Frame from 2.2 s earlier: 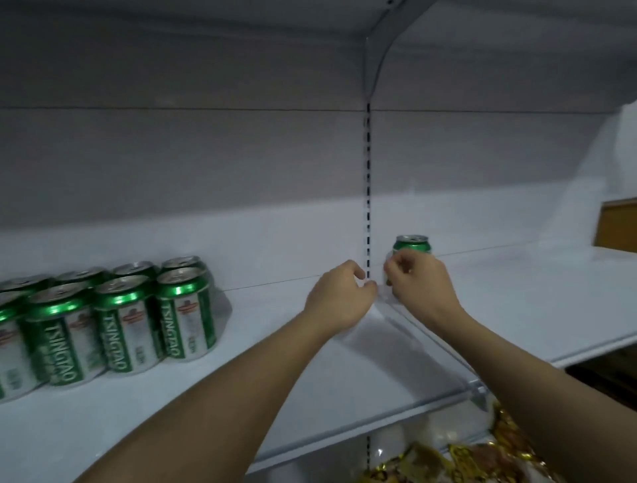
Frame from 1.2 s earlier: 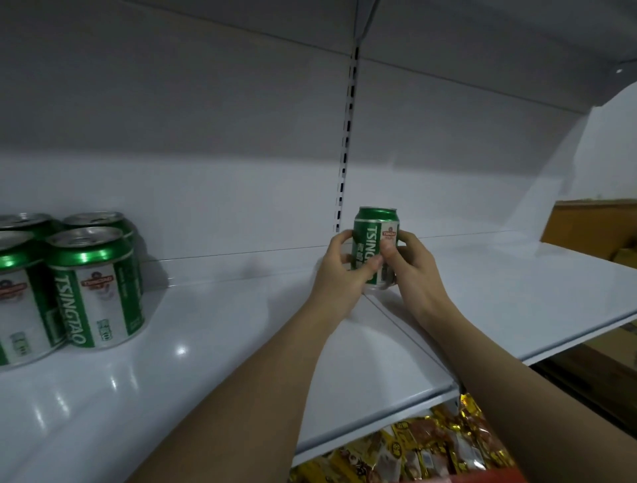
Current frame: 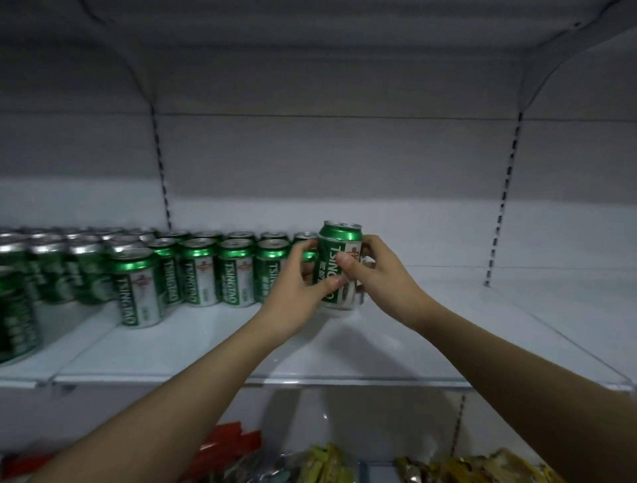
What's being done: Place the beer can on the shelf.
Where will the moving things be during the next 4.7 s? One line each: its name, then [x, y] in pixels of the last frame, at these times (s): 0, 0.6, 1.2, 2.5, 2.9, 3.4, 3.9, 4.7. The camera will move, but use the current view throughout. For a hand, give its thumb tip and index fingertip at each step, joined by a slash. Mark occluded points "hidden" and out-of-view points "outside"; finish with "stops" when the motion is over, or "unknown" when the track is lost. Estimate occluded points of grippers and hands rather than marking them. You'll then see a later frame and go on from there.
green Tsingtao beer can: [338, 265] [187, 292] [182, 286] [177, 289] [175, 289] [127, 292] stops
green Tsingtao beer can: [14, 314] [14, 314] [14, 314] [14, 314] [14, 314] [14, 314] [8, 322] [71, 253]
left hand: [343, 276]/[324, 240] [188, 308]/[169, 289] [173, 320]/[169, 324] [167, 332]/[171, 335] [140, 310]/[99, 262] [60, 289]/[69, 251] outside/[3, 272] [14, 193]/[50, 188]
right hand: [339, 253]/[344, 240] [171, 286]/[201, 261] [192, 316]/[202, 282] [185, 320]/[198, 296] [189, 321]/[194, 306] [201, 268]/[188, 257] outside/[14, 296] [23, 287]/[65, 246]

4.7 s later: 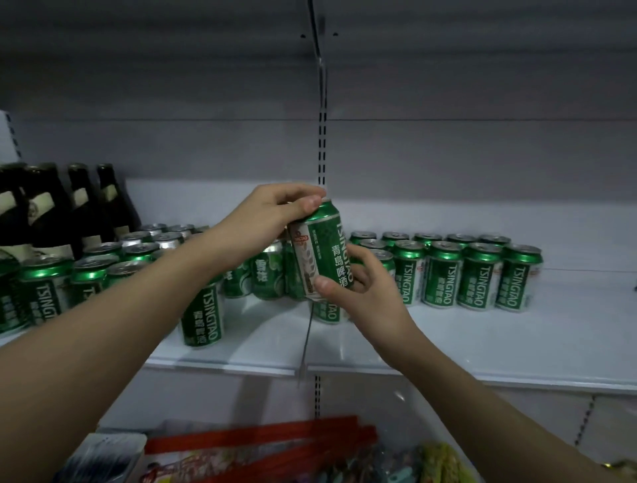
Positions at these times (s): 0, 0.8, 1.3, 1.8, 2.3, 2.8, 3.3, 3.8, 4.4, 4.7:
green Tsingtao beer can: [320, 251] [430, 261] [416, 288] stops
green Tsingtao beer can: [202, 314] [202, 314] [202, 314] [202, 314] [202, 314] [199, 310] [201, 307] [217, 287] [292, 244] [366, 237]
left hand: [317, 198]/[329, 193] [442, 248]/[431, 226] [433, 277]/[421, 240] [432, 264]/[416, 233] [325, 244]/[327, 244] [226, 270]/[228, 260] [218, 277]/[227, 258] [228, 249]/[221, 220] [306, 219]/[296, 194] [378, 215]/[364, 187]
right hand: [317, 282]/[335, 245] [428, 278]/[444, 253] [405, 304]/[424, 275] [434, 278]/[446, 265] [329, 260]/[326, 273] [201, 303]/[218, 284] [191, 322]/[206, 289] [215, 299]/[233, 273] [299, 250]/[306, 227] [369, 248]/[374, 219]

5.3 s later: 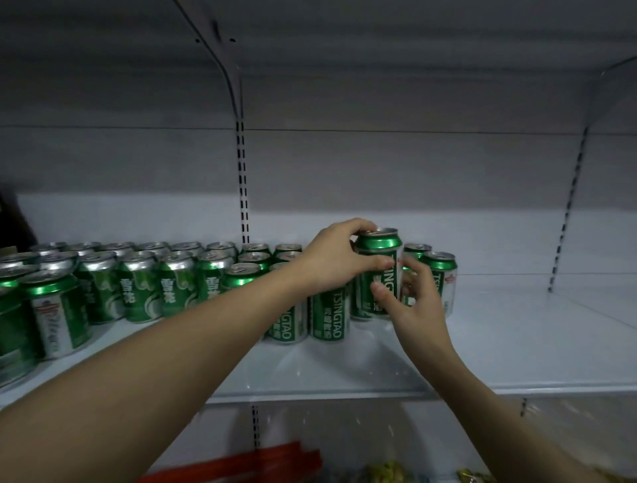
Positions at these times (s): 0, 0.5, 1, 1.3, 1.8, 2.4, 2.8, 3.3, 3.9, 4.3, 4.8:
green Tsingtao beer can: [378, 272] [373, 298] [373, 301] [372, 300] [373, 302] [367, 306] stops
green Tsingtao beer can: [12, 337] [12, 337] [12, 337] [12, 337] [12, 337] [12, 337] outside outside [20, 306] [104, 288] [233, 223]
left hand: [391, 259]/[378, 226] [384, 291]/[374, 251] [391, 296]/[379, 251] [347, 263]/[332, 235] [318, 270]/[304, 245] [153, 237]/[156, 233] outside outside outside [100, 249]/[108, 227] [242, 187]/[231, 176]
right hand: [374, 284]/[394, 258] [364, 311]/[385, 288] [363, 313]/[386, 289] [363, 311]/[387, 286] [357, 314]/[382, 284] [226, 247]/[222, 246] outside/[36, 324] outside/[5, 333] [48, 319]/[53, 307] [132, 299]/[123, 292] [254, 232]/[274, 215]

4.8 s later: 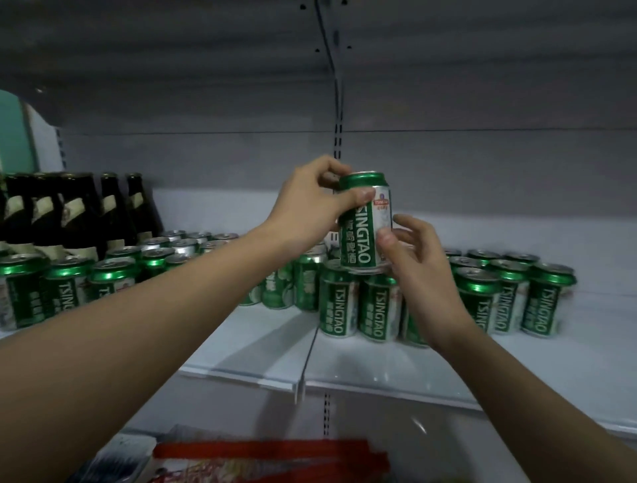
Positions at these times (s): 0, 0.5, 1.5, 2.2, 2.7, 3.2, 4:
green Tsingtao beer can: [364, 221] [540, 238] [539, 315] [541, 310] stops
green Tsingtao beer can: [197, 284] [197, 284] [197, 284] [197, 284] [197, 284] [192, 287] [202, 270]
left hand: [369, 187]/[356, 176] [553, 209]/[529, 196] [561, 299]/[536, 263] [403, 237]/[392, 240] [221, 248]/[223, 250] [201, 270]/[196, 251] [212, 239]/[203, 234]
right hand: [383, 231]/[389, 215] [521, 257]/[548, 234] [521, 332]/[541, 305] [438, 246]/[431, 254] [240, 287]/[237, 299] [167, 305]/[199, 282] [204, 289]/[222, 267]

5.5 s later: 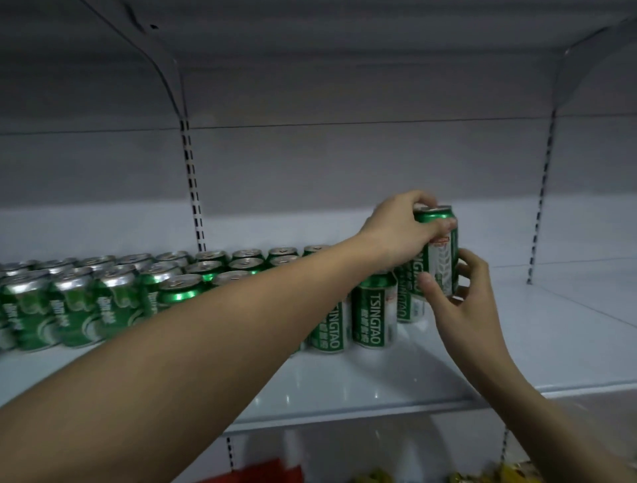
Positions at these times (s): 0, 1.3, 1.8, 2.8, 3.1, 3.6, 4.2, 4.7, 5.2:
green Tsingtao beer can: [436, 251] [423, 300] stops
green Tsingtao beer can: outside outside outside outside outside outside [169, 215] [402, 185] [441, 224]
left hand: [451, 216]/[436, 200] [70, 351]/[84, 353] [39, 380]/[52, 358] outside outside outside [153, 194]/[148, 165] [400, 159]/[378, 147] [443, 210]/[426, 202]
right hand: [423, 273]/[448, 246] [104, 370]/[96, 373] [53, 380]/[59, 363] [13, 374]/[17, 366] outside outside [155, 221]/[179, 198] [403, 191]/[411, 174] [439, 236]/[450, 218]

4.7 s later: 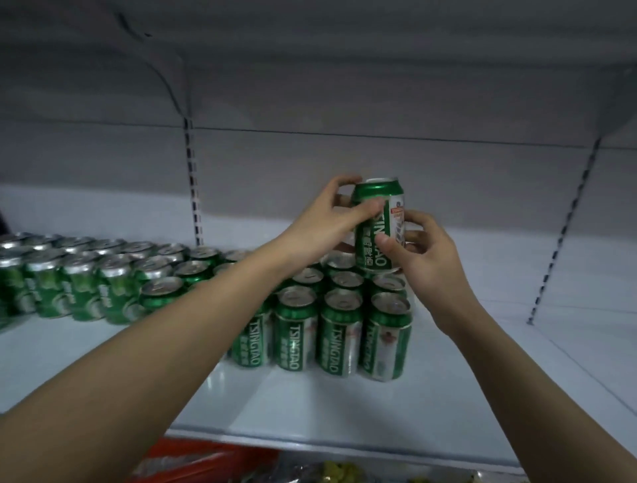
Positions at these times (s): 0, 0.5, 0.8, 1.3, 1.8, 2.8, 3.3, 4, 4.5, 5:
green Tsingtao beer can: [378, 225] [431, 255] [415, 279] [413, 286] stops
green Tsingtao beer can: outside outside outside outside outside outside [2, 302] outside [27, 292] [200, 204]
left hand: [377, 200]/[364, 178] [437, 241]/[424, 227] [418, 271]/[405, 260] [401, 251]/[394, 239] [217, 297]/[230, 296] outside outside outside outside/[26, 245] [195, 166]/[199, 162]
right hand: [378, 232]/[393, 211] [429, 266]/[444, 248] [406, 293]/[422, 278] [423, 285]/[436, 268] [314, 266]/[300, 268] outside outside/[15, 294] outside/[16, 295] [12, 311]/[33, 279] [178, 226]/[218, 193]

